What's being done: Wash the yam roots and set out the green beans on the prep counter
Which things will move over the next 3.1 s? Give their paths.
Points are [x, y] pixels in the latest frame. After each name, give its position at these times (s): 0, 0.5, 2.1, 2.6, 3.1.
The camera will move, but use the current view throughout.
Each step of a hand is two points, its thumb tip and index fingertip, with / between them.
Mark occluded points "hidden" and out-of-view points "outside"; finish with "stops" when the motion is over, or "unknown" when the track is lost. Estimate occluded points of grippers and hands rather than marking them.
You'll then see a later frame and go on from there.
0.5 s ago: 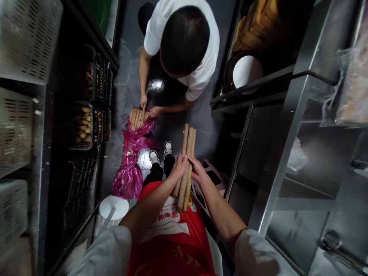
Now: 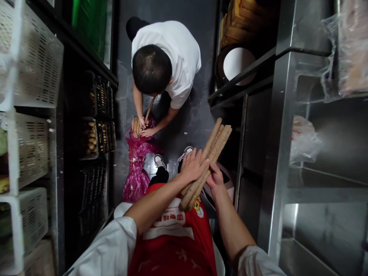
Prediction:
bunch of yam roots: [206, 165] [226, 141] [242, 131] [293, 109] [347, 92]
left hand: [209, 160]/[202, 150] [227, 156]/[211, 141] unknown
right hand: [208, 163]/[207, 160] [228, 144]/[220, 141] [244, 125]/[231, 123] [308, 100]/[282, 94] [349, 96]/[324, 88]

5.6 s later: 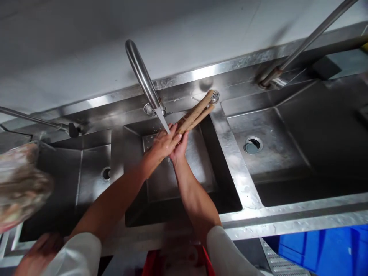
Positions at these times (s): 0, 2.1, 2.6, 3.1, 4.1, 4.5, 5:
bunch of yam roots: [190, 121] [179, 144] [180, 143] [175, 143] [173, 146] stops
long thick yam root: hidden hidden hidden [176, 148] [176, 157] [201, 116] [210, 108]
left hand: [179, 133]/[178, 127] [176, 152]/[176, 151] [172, 157]/[174, 157] [168, 166]/[168, 179] [167, 175]/[165, 185] [175, 152]/[178, 158] [187, 142]/[181, 143]

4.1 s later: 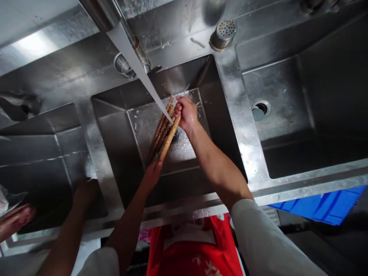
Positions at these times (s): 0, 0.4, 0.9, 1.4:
long thick yam root: [170, 136] [205, 73] [221, 54] [222, 51]
left hand: [162, 159]/[161, 167] [168, 131]/[173, 137] [183, 116]/[176, 118] [187, 136]/[181, 138]
right hand: [170, 105]/[175, 111] [186, 74]/[189, 90] [215, 47]/[207, 62] [200, 80]/[204, 85]

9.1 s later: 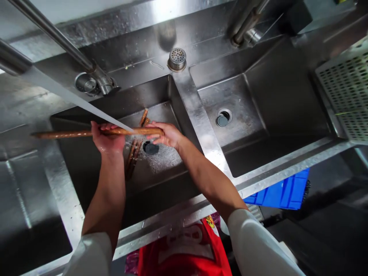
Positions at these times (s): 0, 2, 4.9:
short cut yam root: hidden [146, 136] [215, 125]
long thick yam root: [98, 133] [225, 128] [216, 115]
long thin yam root: [135, 144] [135, 144] [142, 148]
left hand: [91, 122]/[101, 129] [144, 153]/[143, 153] [145, 153]/[143, 152]
right hand: [149, 122]/[146, 127] [231, 125]/[226, 130] [220, 137]/[221, 134]

